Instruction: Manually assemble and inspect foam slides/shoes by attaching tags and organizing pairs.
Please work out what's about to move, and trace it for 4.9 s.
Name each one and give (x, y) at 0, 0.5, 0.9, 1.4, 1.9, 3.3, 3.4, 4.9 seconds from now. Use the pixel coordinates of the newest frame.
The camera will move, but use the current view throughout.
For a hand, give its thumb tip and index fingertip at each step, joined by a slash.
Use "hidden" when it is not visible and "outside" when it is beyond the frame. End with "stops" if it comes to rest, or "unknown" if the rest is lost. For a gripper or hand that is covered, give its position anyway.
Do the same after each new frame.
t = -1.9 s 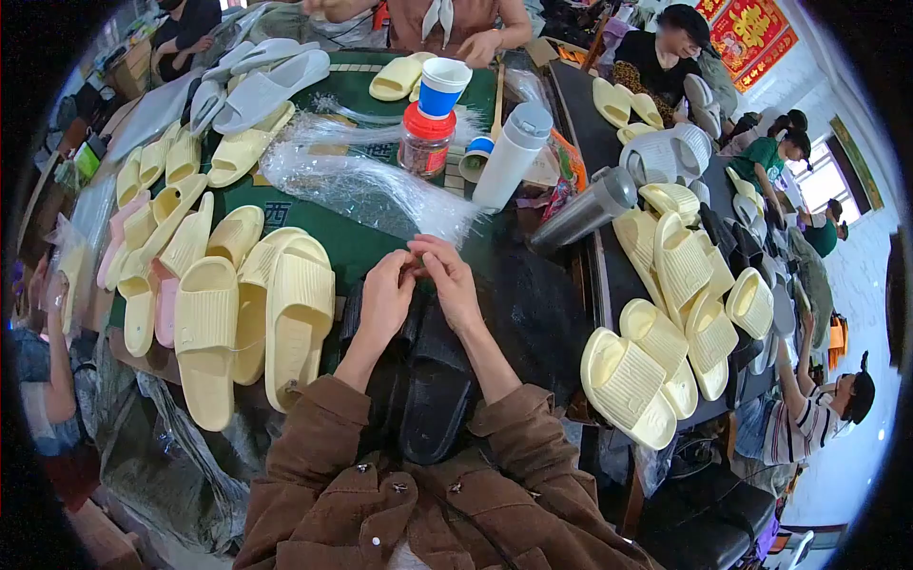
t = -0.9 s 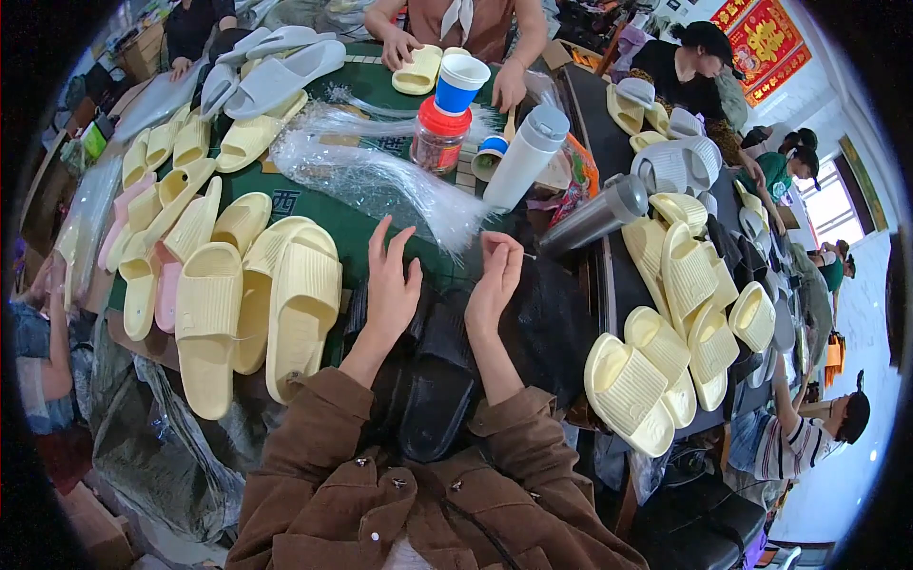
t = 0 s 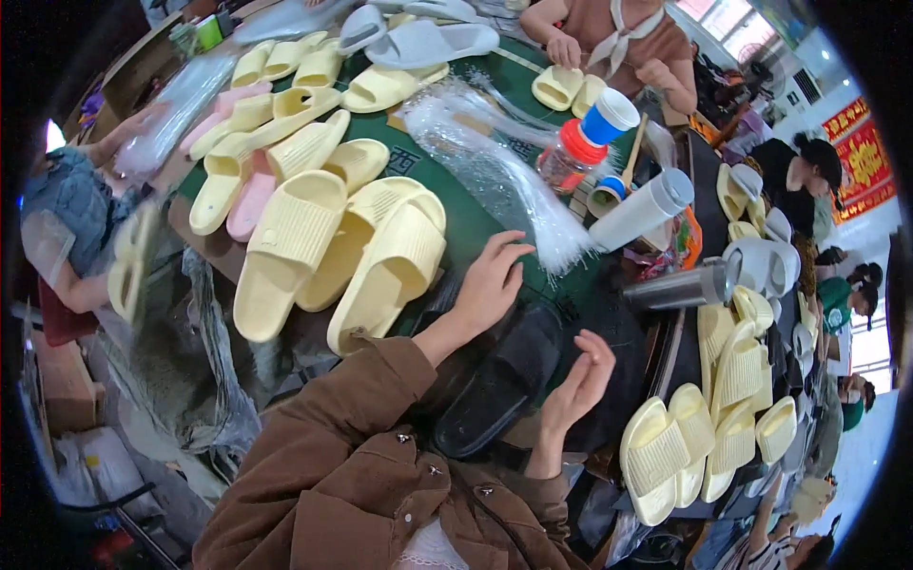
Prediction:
pair of pale yellow slides: (340, 261) (340, 261) (340, 261) (342, 261) (338, 262) (320, 288) (318, 289) (205, 208)
left hand: (516, 268)/(531, 250) (520, 315)/(539, 299) (419, 340)/(434, 322) (363, 329)/(374, 291) (378, 311)/(379, 280) (333, 314)/(326, 286) (333, 315)/(326, 287) (204, 210)/(202, 202)
right hand: (588, 352)/(579, 343) (556, 356)/(546, 348) (556, 369)/(545, 360) stops

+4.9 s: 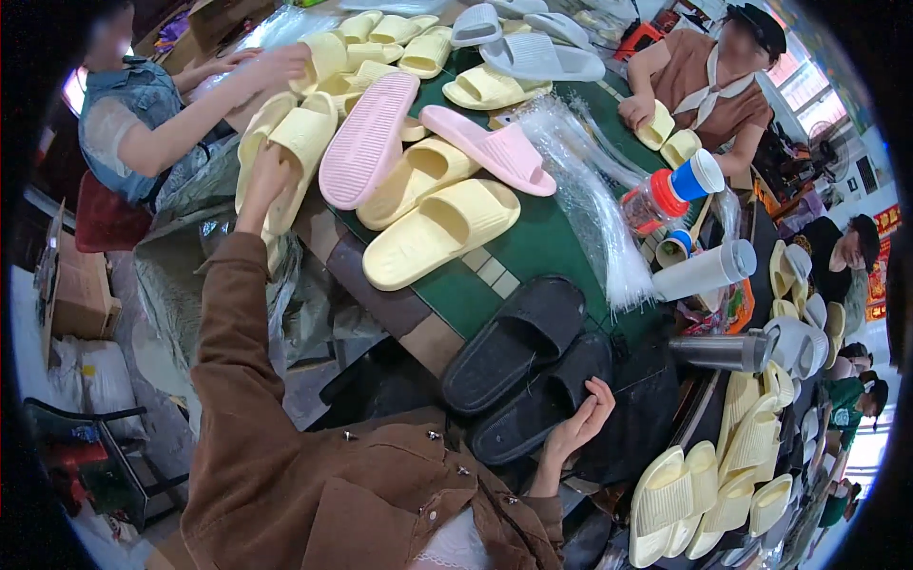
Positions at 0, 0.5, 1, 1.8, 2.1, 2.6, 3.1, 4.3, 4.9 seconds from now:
pair of pink slides: (421, 140) (405, 133) (416, 105) (560, 228) (565, 379) (589, 395) (617, 412) (681, 513) (625, 427)
pair of black slides: (529, 368) (529, 368) (529, 368) (529, 368) (529, 368) (529, 368) (529, 368) (536, 365) (319, 154)
pair of pale yellow slides: (285, 157) (273, 130) (273, 130) (273, 130) (273, 130) (273, 130) (273, 130) hidden hidden
pair of pale yellow slides: (431, 209) (431, 209) (431, 209) (431, 209) (431, 209) (439, 206) (405, 199) (276, 153) (276, 153)
left hand: (281, 159)/(279, 151) (347, 177)/(359, 138) (342, 104)/(351, 78) (539, 202)/(558, 184) (551, 385)/(581, 376) (426, 222)/(426, 210) (395, 209)/(400, 196) (517, 388)/(541, 371) (324, 145)/(321, 137)

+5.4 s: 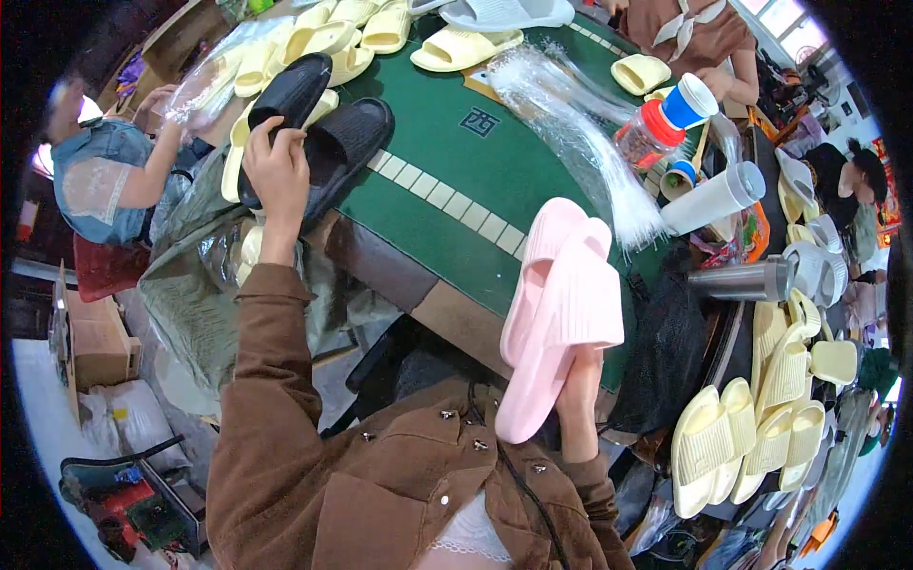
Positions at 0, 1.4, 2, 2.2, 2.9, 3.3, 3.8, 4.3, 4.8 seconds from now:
pair of pink slides: (561, 306) (540, 295) (565, 305) (565, 305) (565, 305) (564, 300) (558, 297) stops
thin clear plastic tag tie: hidden hidden (619, 436) (609, 420) (523, 409) hidden hidden hidden (552, 197)
left hand: (296, 138)/(301, 130) (484, 261)/(504, 207) (534, 398)/(559, 392) (512, 380)/(534, 371) (488, 380)/(498, 375) (517, 339)/(523, 289) (551, 327)/(543, 265) (551, 330)/(541, 267) (538, 296)/(533, 277)
right hand: (580, 326)/(573, 312) (673, 355)/(660, 331) (740, 463)/(740, 464) (736, 455)/(743, 449) (578, 377)/(582, 353) (573, 334)/(573, 326) (566, 317)/(563, 308) (562, 318)/(561, 304) (530, 335)/(556, 299)

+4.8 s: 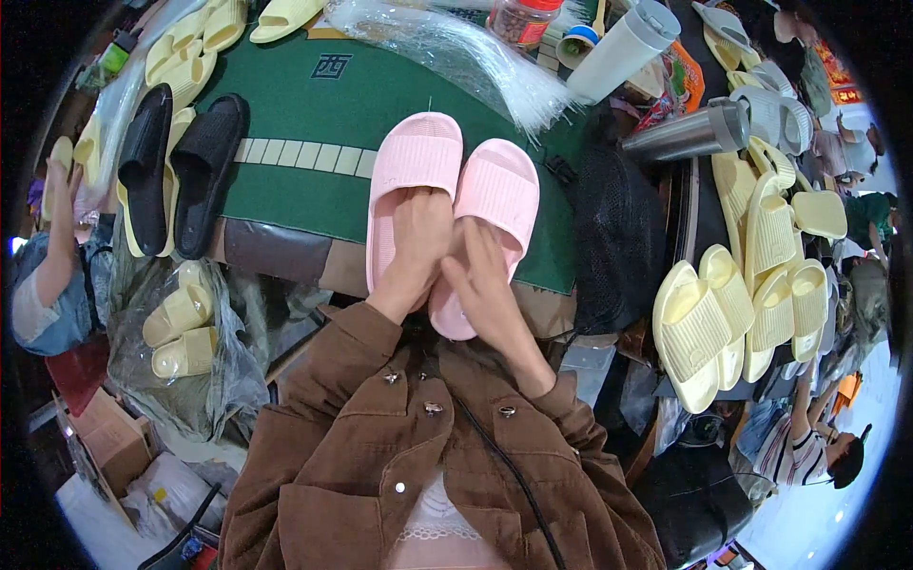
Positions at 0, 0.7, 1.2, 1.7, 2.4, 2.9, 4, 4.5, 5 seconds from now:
pair of pink slides: (455, 211) (450, 223) (450, 223) (450, 223) (446, 238) stops
thin clear plastic tag tie: (431, 108) (433, 117) (433, 118) (428, 126) (453, 143) (472, 125) (479, 137) (467, 145) (455, 149)
left hand: (452, 216)/(440, 198) (450, 234)/(440, 222) (448, 235)/(440, 226) (452, 236)/(442, 222) (446, 151)/(448, 128) (457, 136)/(461, 129) (465, 144)/(468, 137) (462, 146)/(465, 142) (447, 145)/(453, 144)
right hand: (446, 262)/(464, 214) (485, 159)/(479, 150) (481, 163)/(478, 158) (435, 125)/(431, 126) (474, 137)/(463, 138) (512, 129)/(500, 125) (493, 136)/(487, 130) (482, 143)/(482, 137) (460, 144)/(463, 142)

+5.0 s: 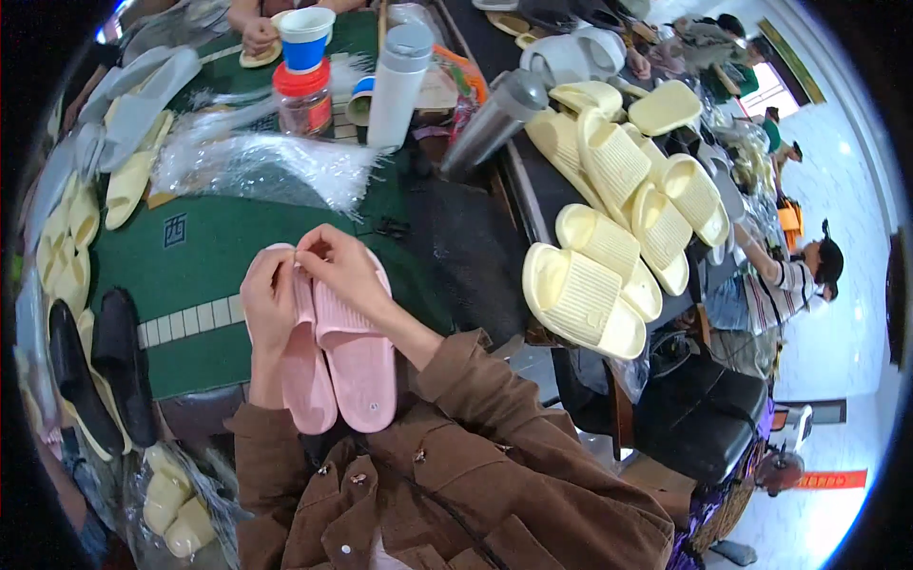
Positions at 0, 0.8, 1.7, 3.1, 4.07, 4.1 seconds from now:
pair of pink slides: (322, 339) (322, 339) (321, 328) (190, 348) stops
thin clear plastic tag tie: (295, 261) (307, 239) (311, 241) hidden hidden hidden
left hand: (286, 262)/(290, 258) (283, 258)/(288, 252) (321, 384)/(315, 348) (187, 369)/(181, 358) (103, 295)/(102, 294) (102, 295)/(101, 293)
right hand: (298, 254)/(300, 250) (321, 230)/(324, 227) (330, 227)/(330, 227) (330, 315)/(318, 306) (331, 338)/(323, 337) (331, 337)/(324, 337)

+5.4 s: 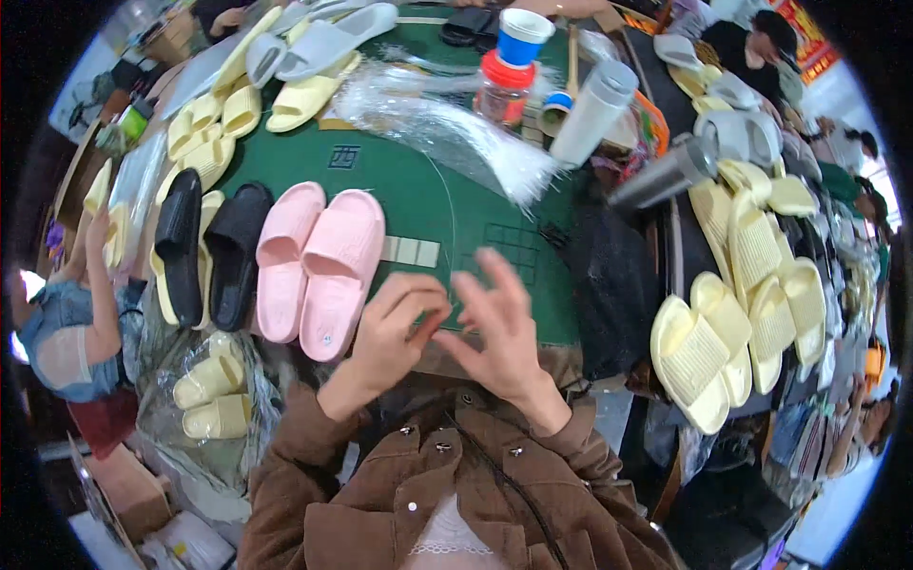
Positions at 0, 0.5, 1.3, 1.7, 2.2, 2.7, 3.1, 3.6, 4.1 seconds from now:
pair of pink slides: (318, 268) (318, 268) (318, 268) (318, 268) (318, 268) (318, 268) (315, 260) (309, 252) (294, 241)
pair of pale yellow slides: (702, 349) (702, 349) (702, 349) (702, 349) (702, 349) (702, 349) (706, 343) (697, 355) (650, 363)
thin clear plastic tag tie: (451, 228) (471, 353) (737, 509) hidden hidden hidden hidden hidden hidden
left hand: (440, 311)/(438, 302) (453, 354)/(453, 351) (454, 310)/(464, 306) (456, 309)/(463, 306) (472, 313)/(481, 311) (475, 328)/(483, 320) (375, 309)/(358, 270) (360, 295)/(350, 255) (336, 285)/(327, 246)
right hand: (451, 332)/(456, 274) (481, 368)/(481, 346) (731, 448)/(730, 440) (681, 445)/(681, 443) (690, 448)/(694, 447) (754, 398)/(757, 383) (734, 356)/(739, 340) (704, 314)/(702, 297) (643, 329)/(643, 308)

